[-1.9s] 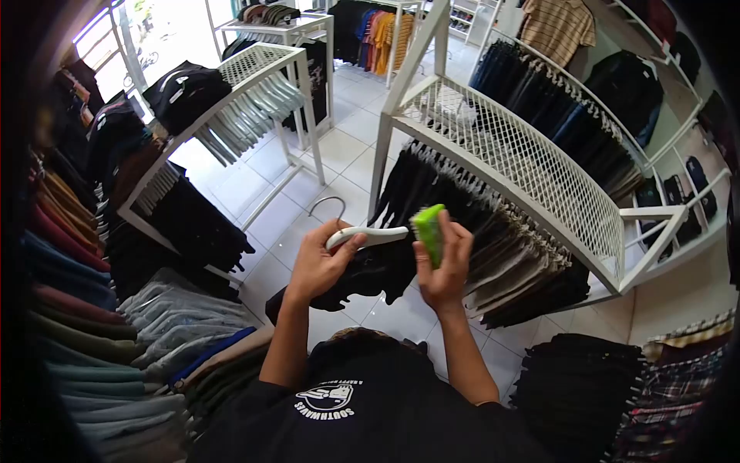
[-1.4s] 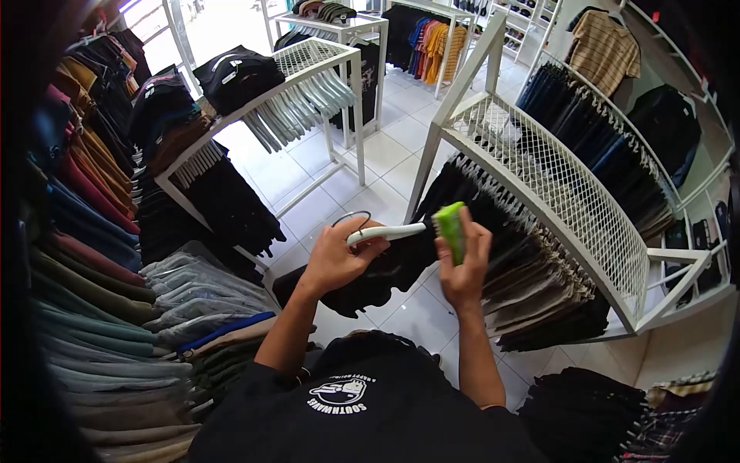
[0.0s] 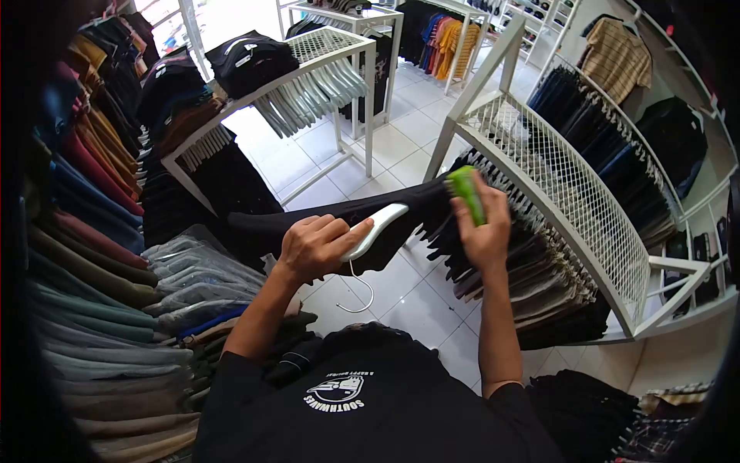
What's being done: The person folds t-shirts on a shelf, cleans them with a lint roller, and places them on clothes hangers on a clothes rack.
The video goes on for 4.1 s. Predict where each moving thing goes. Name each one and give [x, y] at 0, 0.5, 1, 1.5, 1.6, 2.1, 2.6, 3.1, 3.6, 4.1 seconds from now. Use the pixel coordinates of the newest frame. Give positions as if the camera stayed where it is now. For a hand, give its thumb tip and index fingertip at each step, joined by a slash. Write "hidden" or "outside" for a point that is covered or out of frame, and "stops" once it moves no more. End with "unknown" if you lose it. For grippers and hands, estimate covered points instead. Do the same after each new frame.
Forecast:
black S&C t-shirt: [376, 237] [371, 220] [382, 221] [389, 221] [388, 220] [412, 247] [398, 265] [409, 270] [387, 203] [432, 188]
white hanger with red label: [364, 238] [378, 242] [387, 245] [393, 241] [391, 241] [392, 234] [413, 207] [413, 178] [387, 126] [392, 115]
green lint brush: [467, 193] [468, 199] [460, 209] [458, 215] [481, 202] [499, 218] [482, 246] [455, 241] [428, 244] [352, 253]
left hand: [352, 238]/[371, 219] [366, 243]/[386, 229] [373, 245]/[397, 233] [377, 243]/[402, 231] [375, 242]/[399, 230] [373, 237]/[398, 224] [416, 227]/[409, 203] [432, 193]/[414, 189] [391, 130]/[384, 151] [392, 107]/[391, 128]
right hand: [457, 202]/[475, 171] [457, 213]/[475, 182] [449, 224]/[463, 190] [447, 231]/[458, 199] [473, 213]/[487, 190] [494, 220]/[511, 204] [461, 280]/[470, 232] [432, 264]/[452, 226] [415, 257]/[435, 225] [360, 265]/[353, 230]

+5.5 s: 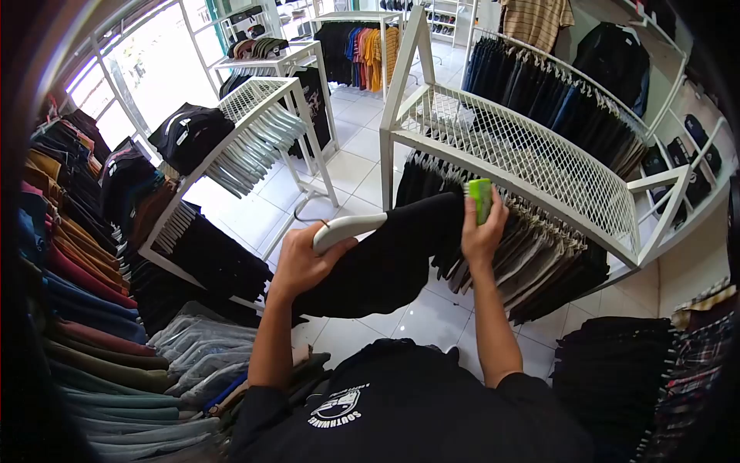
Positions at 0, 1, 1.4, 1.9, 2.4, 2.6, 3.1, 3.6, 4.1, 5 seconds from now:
black S&C t-shirt: [379, 264] [354, 240] [361, 238] [350, 246] [363, 243] [375, 239] [469, 250] [554, 276] [591, 282] [511, 251]
white hanger with red label: [338, 229] [368, 258] [370, 263] [375, 268] [375, 266] [382, 266] [467, 268] [561, 231] [591, 228] [506, 199]
green lint brush: [479, 199] [428, 199] [448, 188] [427, 213] [458, 200] [465, 206] [537, 251] [579, 279] [643, 277] [626, 228]
left hand: [354, 240]/[349, 230] [349, 263]/[373, 243] [350, 271]/[374, 253] [357, 273]/[383, 256] [357, 272]/[385, 256] [364, 271]/[392, 257] [445, 269]/[481, 259] [566, 232]/[554, 246] [595, 225]/[583, 240] [521, 216]/[504, 207]
right hand: [469, 199]/[493, 187] [424, 215]/[431, 183] [444, 197]/[454, 171] [425, 227]/[427, 200] [455, 210]/[463, 193] [460, 215]/[469, 194] [531, 260]/[542, 241] [565, 287]/[595, 278] [634, 277]/[651, 278] [545, 254]/[541, 242]

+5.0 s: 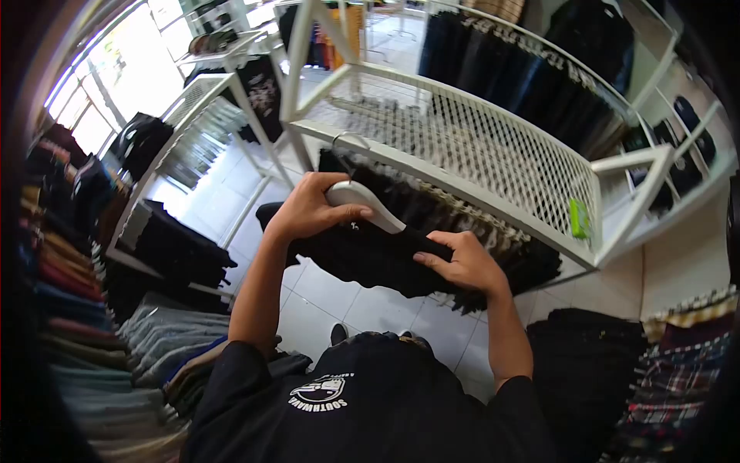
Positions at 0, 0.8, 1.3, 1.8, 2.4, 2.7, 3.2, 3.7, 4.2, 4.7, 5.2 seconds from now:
black S&C t-shirt: [364, 255] [208, 222] [311, 263] [433, 227] [473, 100] [461, 134] [461, 139] [458, 131] [457, 137] [456, 134] [456, 126]
white hanger with red label: [353, 194] [206, 210] [328, 169] [485, 146] [504, 17] [483, 76] [486, 86] [481, 89] hidden hidden hidden
left hand: [368, 215]/[356, 203] [207, 220]/[198, 213] [309, 190]/[302, 165] [386, 165]/[358, 145] [449, 16]/[422, 14] [449, 72]/[426, 71] [452, 76]/[433, 77] [446, 67]/[437, 75] stops
right hand: [418, 257]/[421, 242] [266, 218]/[276, 188] [412, 216]/[429, 206] [527, 224]/[547, 217] [550, 62]/[562, 66] [515, 108]/[525, 111] [491, 94]/[498, 91] [486, 98]/[488, 90] [509, 88]/[510, 89] [467, 83]/[467, 81] [462, 79]/[461, 93]

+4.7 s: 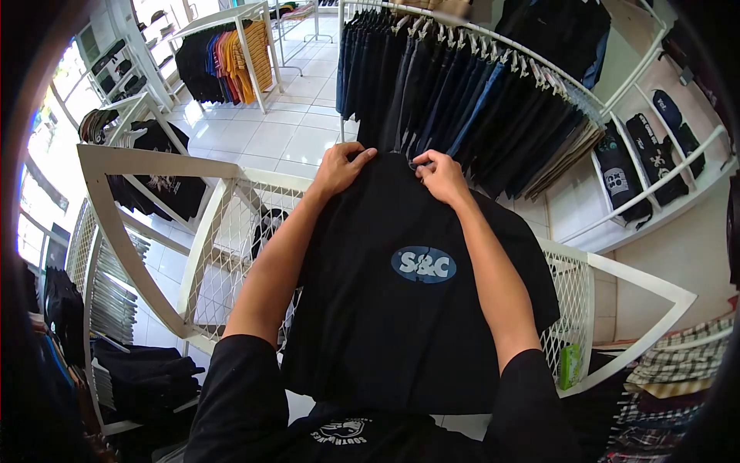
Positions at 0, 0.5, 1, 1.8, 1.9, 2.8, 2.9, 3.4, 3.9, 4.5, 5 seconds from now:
black S&C t-shirt: [410, 287] [411, 288] [413, 303] [418, 317] [420, 322] [419, 345] [414, 379] [405, 342] [408, 423] [414, 387] [413, 392]
left hand: [373, 151]/[364, 156] [373, 149]/[362, 154] [352, 186]/[342, 179] [377, 355]/[368, 340] [378, 355]/[367, 340] [385, 373]/[363, 366] [359, 398]/[344, 383] [376, 405]/[357, 405] outside [371, 460]/[358, 455] [356, 442]/[358, 435]
right hand: [418, 169]/[416, 163] [413, 191]/[411, 205] [515, 253]/[526, 244] [560, 238]/[565, 241] [543, 237]/[549, 238] [464, 274]/[469, 279] [470, 323]/[475, 308] [422, 441]/[426, 434] outside [514, 455]/[511, 447] outside/[477, 460]

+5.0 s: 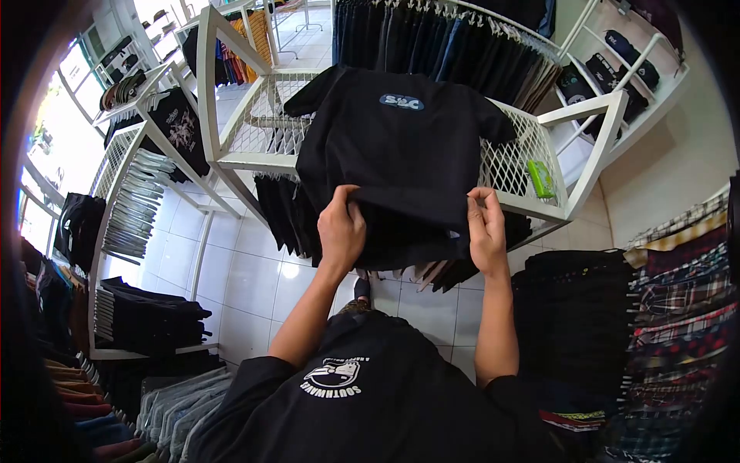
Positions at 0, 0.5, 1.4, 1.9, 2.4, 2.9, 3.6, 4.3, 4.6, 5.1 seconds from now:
black S&C t-shirt: [399, 162] [394, 161] [390, 144] [386, 119] stops
white hanger with red label: hidden hidden [413, 188] [395, 175] [233, 238] [142, 280] [113, 268] [116, 261] [118, 264] hidden
left hand: [353, 202]/[355, 190] [315, 172]/[323, 152] [342, 152]/[352, 144] [336, 187]/[341, 186] [221, 261]/[234, 265] [148, 286]/[148, 288] [121, 280]/[123, 275] [118, 270]/[123, 267] [124, 277]/[130, 273] [162, 263]/[174, 258]
right hand: [469, 202]/[467, 201] [452, 199]/[453, 192] [411, 215]/[424, 188] [395, 273]/[406, 264] [358, 210]/[357, 197] [177, 254]/[181, 264] [123, 271]/[124, 268] [122, 263]/[124, 268] [130, 268]/[133, 274] [189, 236]/[188, 226]

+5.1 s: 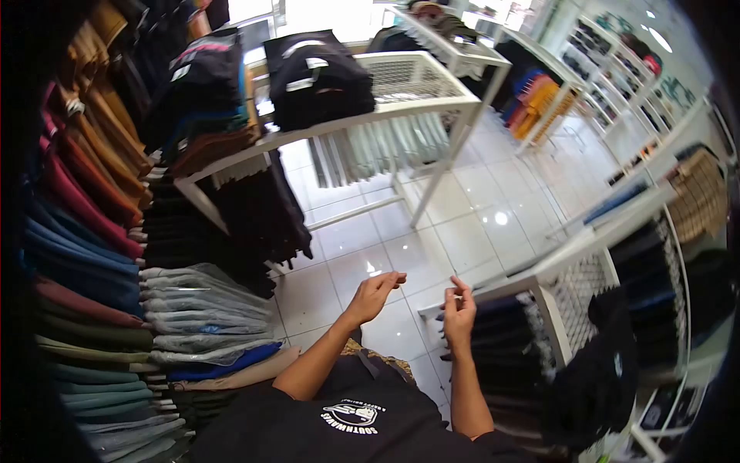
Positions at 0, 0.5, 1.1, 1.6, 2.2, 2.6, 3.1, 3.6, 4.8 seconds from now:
black S&C t-shirt: [595, 376] [595, 376] [592, 387] [591, 392] [588, 404] [602, 396] [592, 373] [606, 370] outside
left hand: [395, 274]/[403, 276] [550, 389]/[552, 380] [586, 359]/[584, 354] [583, 376]/[584, 366] [578, 368]/[571, 360] [614, 363]/[610, 355] [630, 302]/[626, 292] [645, 293]/[639, 287] outside
right hand: [447, 291]/[451, 278] [569, 424]/[577, 421] [587, 452]/[587, 453] [597, 437]/[599, 437] [585, 461]/[583, 455] [614, 426]/[615, 424] [637, 367]/[637, 368] [654, 366]/[649, 370] [637, 423]/[638, 414]

